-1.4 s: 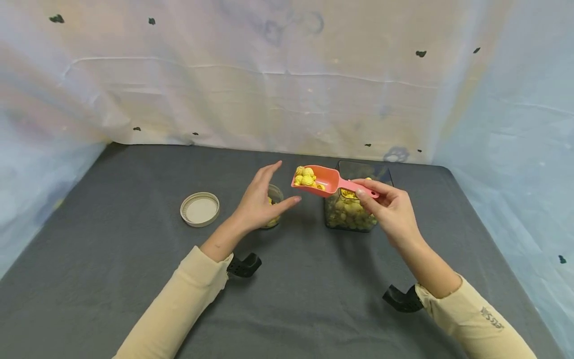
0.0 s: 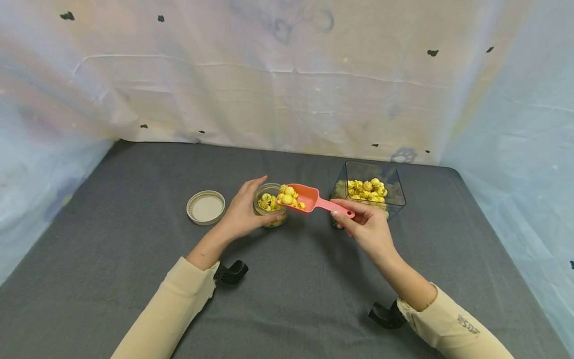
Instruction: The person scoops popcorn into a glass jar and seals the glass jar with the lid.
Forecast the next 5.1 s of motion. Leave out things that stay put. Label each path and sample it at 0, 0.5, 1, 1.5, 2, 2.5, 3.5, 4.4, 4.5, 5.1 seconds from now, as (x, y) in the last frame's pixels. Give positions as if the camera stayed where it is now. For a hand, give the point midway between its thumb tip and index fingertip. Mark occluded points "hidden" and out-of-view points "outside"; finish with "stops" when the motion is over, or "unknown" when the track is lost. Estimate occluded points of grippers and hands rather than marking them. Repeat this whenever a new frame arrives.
pink plastic scoop: (315, 200) (313, 202) (312, 202) (311, 199) (309, 195) (306, 192) (311, 197) (313, 204) (313, 204) (328, 195)
right hand: (329, 208) (327, 210) (324, 209) (322, 203) (319, 196) (314, 190) (323, 200) (327, 218) (327, 217) (344, 208)

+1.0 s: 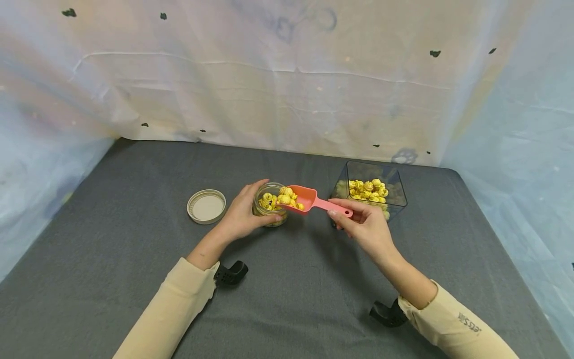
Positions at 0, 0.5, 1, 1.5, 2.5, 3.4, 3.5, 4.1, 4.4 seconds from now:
pink plastic scoop: (313, 201) (312, 198) (310, 195) (308, 191) (312, 197) (314, 204) (315, 204) (329, 195) (342, 191)
left hand: (271, 199) (270, 199) (270, 199) (270, 199) (270, 199) (271, 199) (271, 199) (274, 197) (281, 192)
right hand: (326, 209) (323, 203) (321, 196) (315, 190) (325, 200) (328, 218) (328, 217) (345, 208) (359, 205)

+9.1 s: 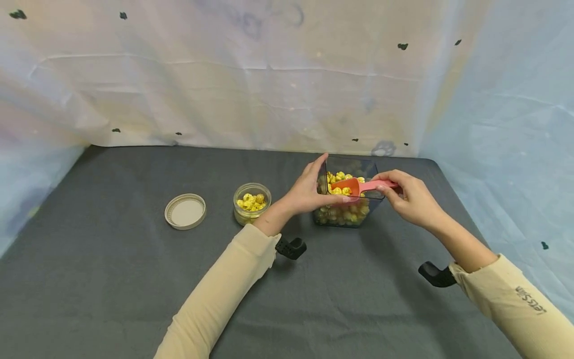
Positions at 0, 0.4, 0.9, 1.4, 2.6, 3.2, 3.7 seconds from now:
pink plastic scoop: (359, 186) (357, 186) (357, 185) (359, 185) (367, 182) (370, 180) (367, 177)
scoopful of yellow popcorn: (341, 191) (340, 191) (339, 189) (339, 187) (343, 179) (345, 175) (342, 170)
right hand: (371, 186) (369, 185) (367, 184) (371, 184) (382, 186) stops

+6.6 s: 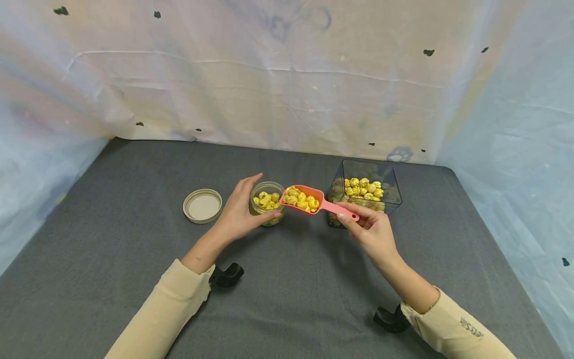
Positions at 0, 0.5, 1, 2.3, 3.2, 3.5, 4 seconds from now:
pink plastic scoop: (320, 202) (318, 204) (315, 202) (309, 197) (315, 192) (319, 190) (334, 183)
scoopful of yellow popcorn: (301, 199) (299, 201) (295, 199) (282, 198) hidden hidden hidden
right hand: (335, 211) (332, 212) (328, 211) (321, 201) (329, 197) (334, 196) (351, 189)

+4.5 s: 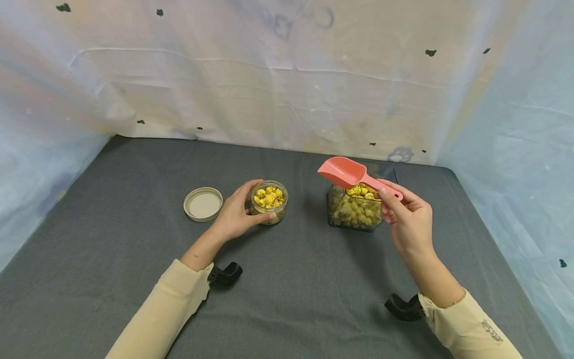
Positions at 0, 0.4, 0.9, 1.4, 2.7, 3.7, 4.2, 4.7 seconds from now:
pink plastic scoop: (359, 176) (375, 176) (388, 179) (383, 189) (379, 192) stops
right hand: (377, 185) (392, 186) (404, 190) (398, 197) (393, 199) (422, 201) (417, 204) (372, 200)

